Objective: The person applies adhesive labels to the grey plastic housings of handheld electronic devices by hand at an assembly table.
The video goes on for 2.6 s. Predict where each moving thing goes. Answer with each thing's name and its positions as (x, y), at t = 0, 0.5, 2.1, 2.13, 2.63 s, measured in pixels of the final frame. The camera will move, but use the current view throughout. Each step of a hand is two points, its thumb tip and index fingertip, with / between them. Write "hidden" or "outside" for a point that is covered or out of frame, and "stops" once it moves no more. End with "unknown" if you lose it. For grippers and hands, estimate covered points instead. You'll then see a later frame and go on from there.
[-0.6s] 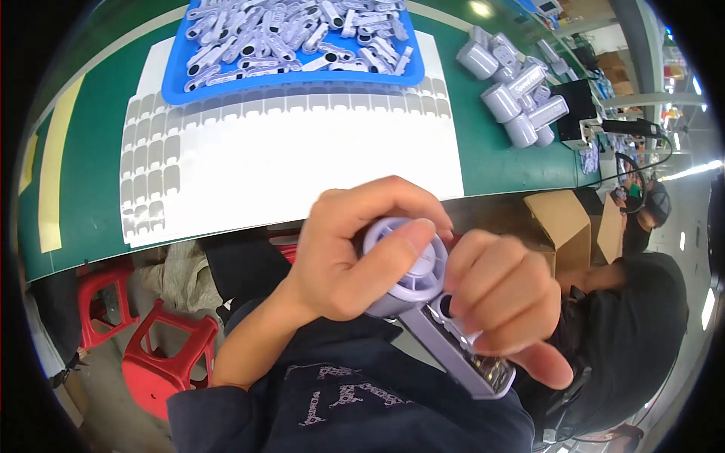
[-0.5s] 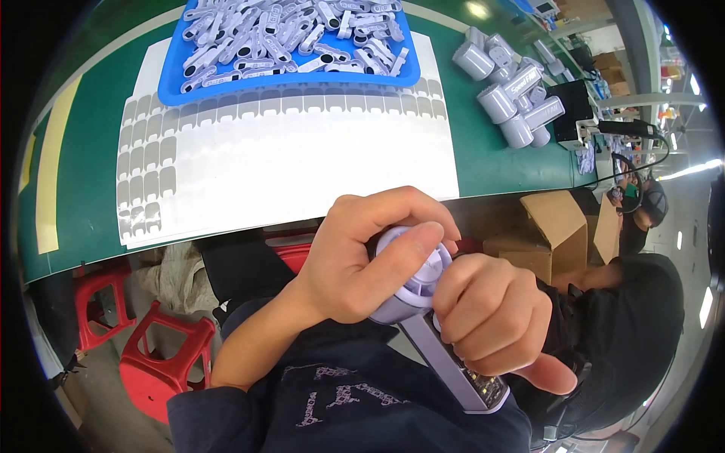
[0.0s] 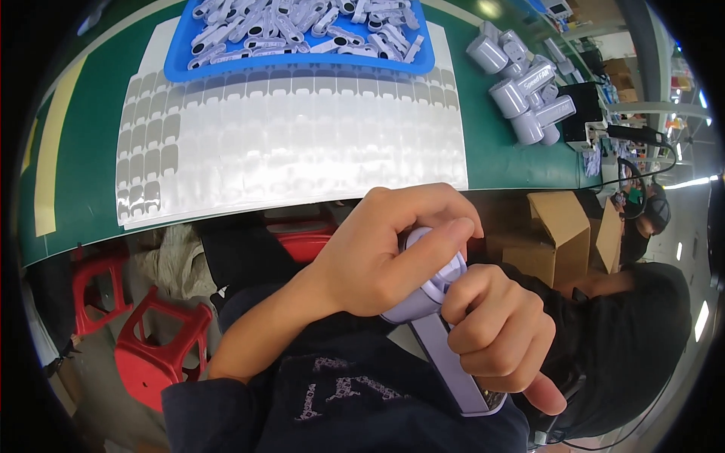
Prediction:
lavender handheld fan: (442, 319) (393, 170) (364, 106) (364, 98) (428, 61)
left hand: (447, 229)/(466, 235) (377, 163)/(375, 100) (363, 132)/(362, 81) (367, 129)/(362, 76) (313, 1)/outside
right hand: (576, 397)/(482, 361) (477, 228)/(419, 173) (422, 143)/(461, 92) (420, 146)/(459, 90) (408, 117)/(447, 42)

